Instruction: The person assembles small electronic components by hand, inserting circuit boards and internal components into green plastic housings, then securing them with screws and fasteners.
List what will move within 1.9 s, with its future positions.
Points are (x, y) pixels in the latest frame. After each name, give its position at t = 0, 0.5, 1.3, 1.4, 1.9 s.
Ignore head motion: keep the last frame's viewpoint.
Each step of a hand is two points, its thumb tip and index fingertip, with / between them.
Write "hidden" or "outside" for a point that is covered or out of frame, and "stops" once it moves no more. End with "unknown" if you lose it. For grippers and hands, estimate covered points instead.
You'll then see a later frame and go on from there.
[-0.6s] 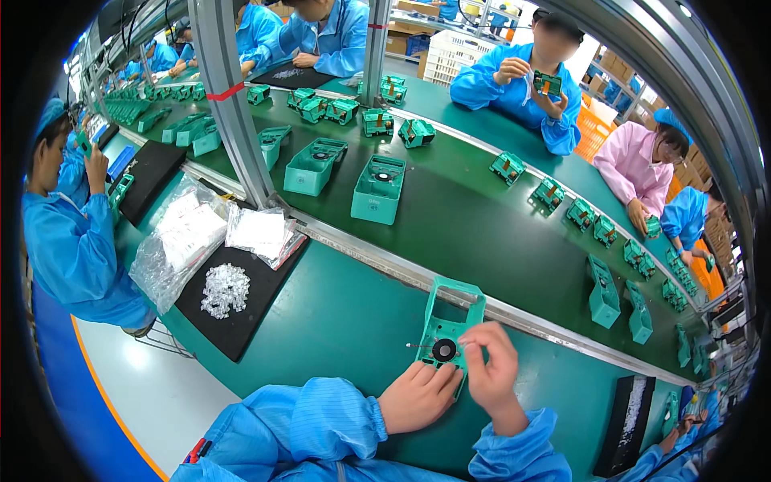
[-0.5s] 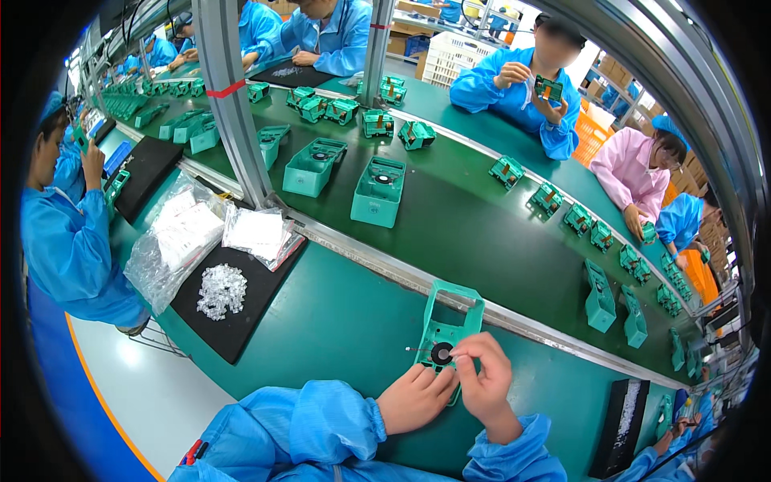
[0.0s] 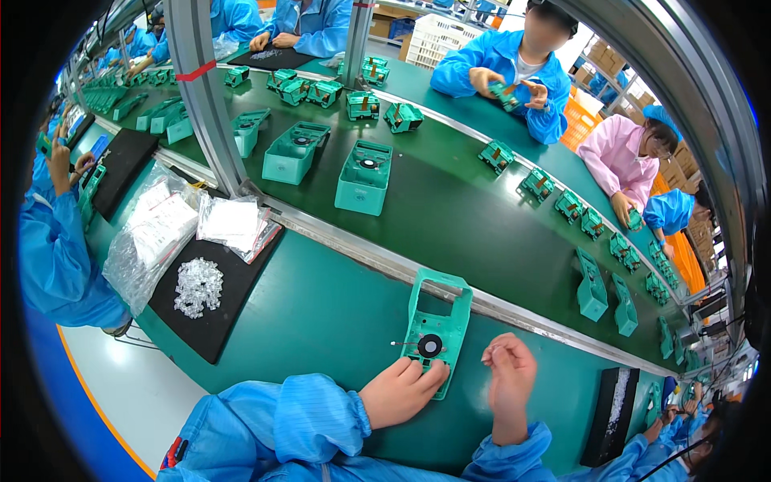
small clear plastic part: (484, 361) (467, 362) (434, 376) stops
left hand: (421, 388)/(444, 368) (425, 389)/(444, 368) (424, 382)/(429, 381) stops
right hand: (494, 348)/(493, 347) (462, 368)/(465, 362) (429, 380)/(438, 376) stops

